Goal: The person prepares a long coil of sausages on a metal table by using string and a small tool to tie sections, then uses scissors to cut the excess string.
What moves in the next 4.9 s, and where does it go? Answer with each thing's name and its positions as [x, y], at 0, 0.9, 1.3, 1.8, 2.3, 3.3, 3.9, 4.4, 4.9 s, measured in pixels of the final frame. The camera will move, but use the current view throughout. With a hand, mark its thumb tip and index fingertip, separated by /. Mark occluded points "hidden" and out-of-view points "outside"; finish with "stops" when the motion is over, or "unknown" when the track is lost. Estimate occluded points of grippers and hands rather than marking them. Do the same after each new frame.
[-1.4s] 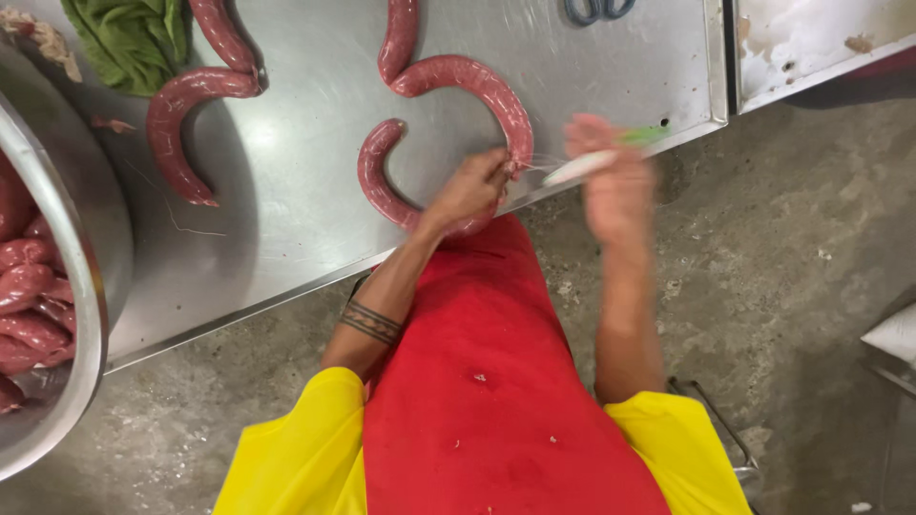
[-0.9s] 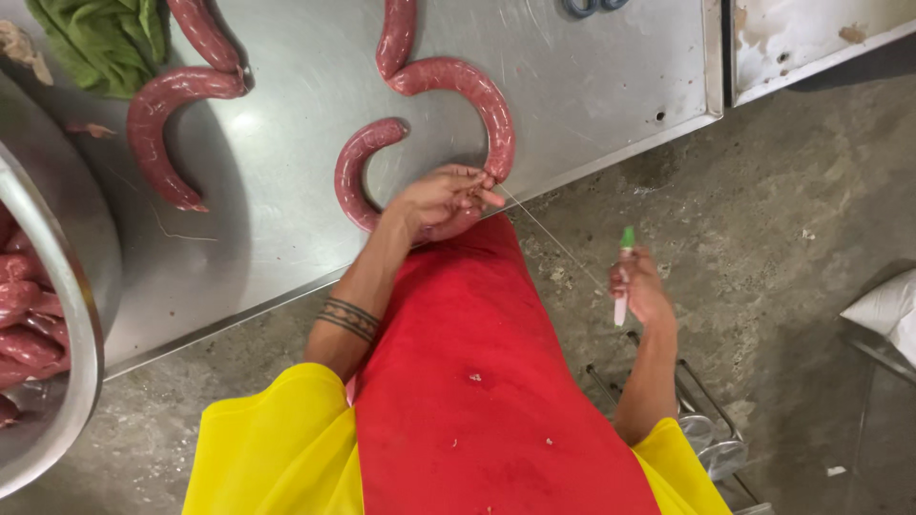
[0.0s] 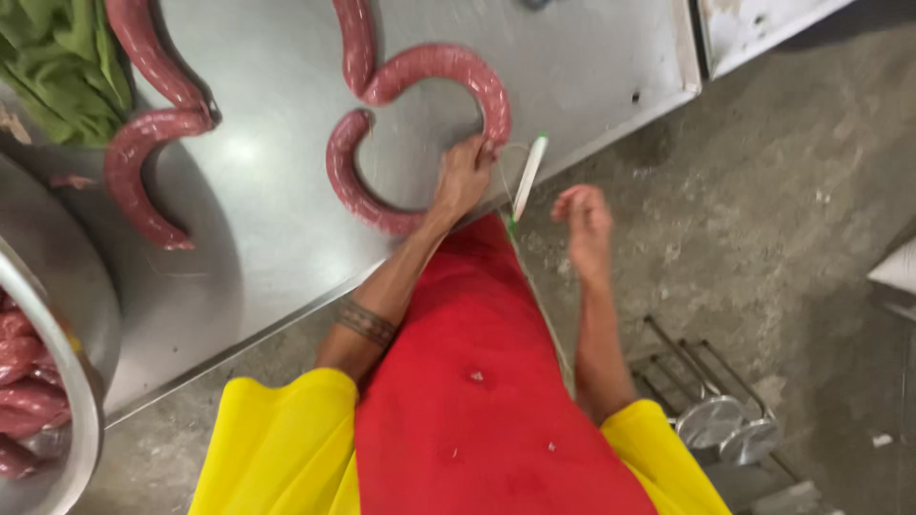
long chain of linked raw sausages: [468, 69] [456, 71] [447, 82] [455, 87] [447, 76] [448, 87] [455, 71] [463, 87] [447, 77]
green netting needle wound with white string: [530, 176] [511, 223] [502, 245] [646, 40] [522, 194] [495, 150] [613, 228] [543, 150] [519, 136]
left hand: [494, 145]/[495, 147] [442, 155]/[449, 158] [464, 163]/[477, 178] [481, 177]/[493, 188] [467, 160]/[471, 169] [471, 168]/[467, 167] [475, 160]/[476, 164] [487, 172]/[494, 167] [464, 165]/[462, 177]

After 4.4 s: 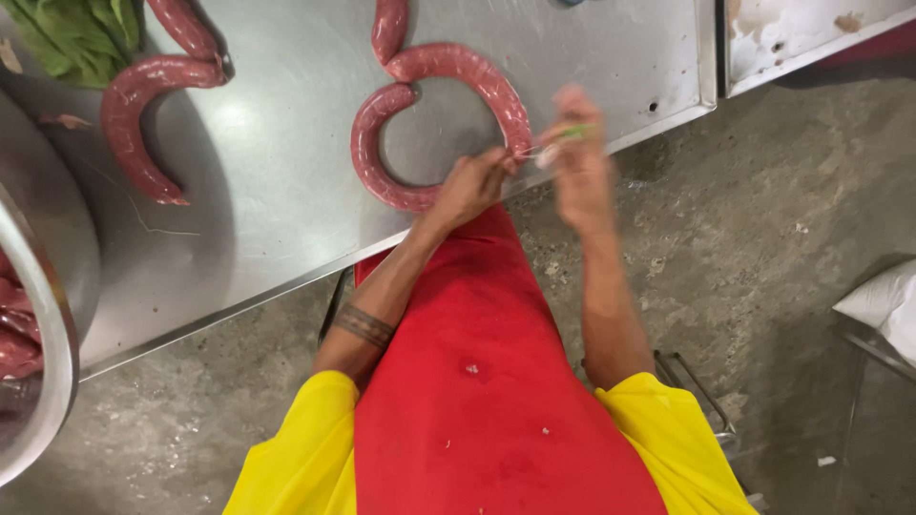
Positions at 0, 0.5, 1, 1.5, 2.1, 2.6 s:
long chain of linked raw sausages: [481, 74] [471, 61] [460, 101] [472, 120] [541, 60] [568, 66]
green netting needle wound with white string: [563, 145] [534, 130] [647, 133] [697, 81] [565, 43] [442, 208]
left hand: [497, 163]/[504, 159] [479, 153]/[476, 165] [488, 189]/[499, 185] [427, 227]/[419, 195] [333, 92]/[330, 55] [294, 155]/[295, 151]
right hand: [577, 130]/[566, 122] [530, 136]/[516, 117] [683, 99]/[661, 114] [699, 61]/[701, 33] [531, 58]/[561, 47] [453, 213]/[455, 198]

